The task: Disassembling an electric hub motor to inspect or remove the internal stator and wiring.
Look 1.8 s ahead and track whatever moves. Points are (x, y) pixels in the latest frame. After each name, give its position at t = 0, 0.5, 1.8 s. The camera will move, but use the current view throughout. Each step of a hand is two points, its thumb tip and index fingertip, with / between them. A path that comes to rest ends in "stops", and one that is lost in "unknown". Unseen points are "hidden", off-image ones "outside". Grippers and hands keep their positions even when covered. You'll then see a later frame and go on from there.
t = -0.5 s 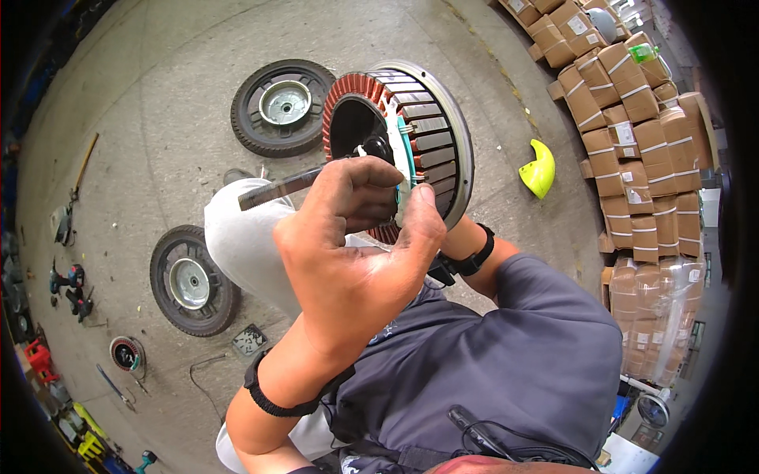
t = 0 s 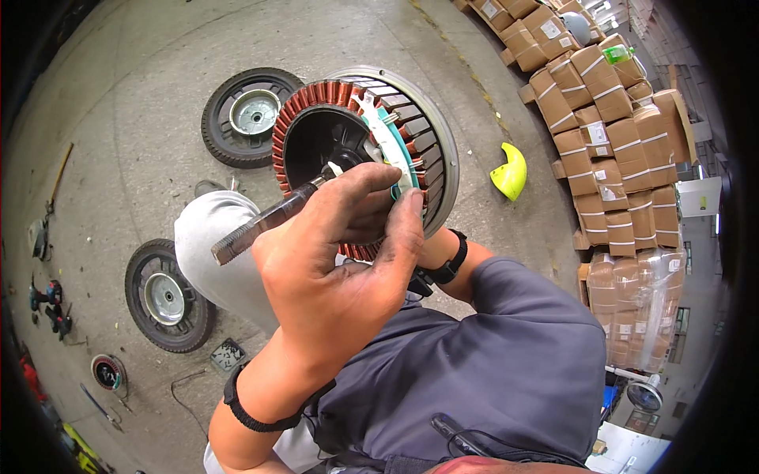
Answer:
hub motor stator with copper windings and axle: (362, 156) (364, 154) (392, 172)
left hand: (406, 205)/(389, 178) (404, 194)/(386, 165) outside
right hand: (427, 153)/(347, 140) (431, 144)/(347, 127) (409, 165)/(390, 166)

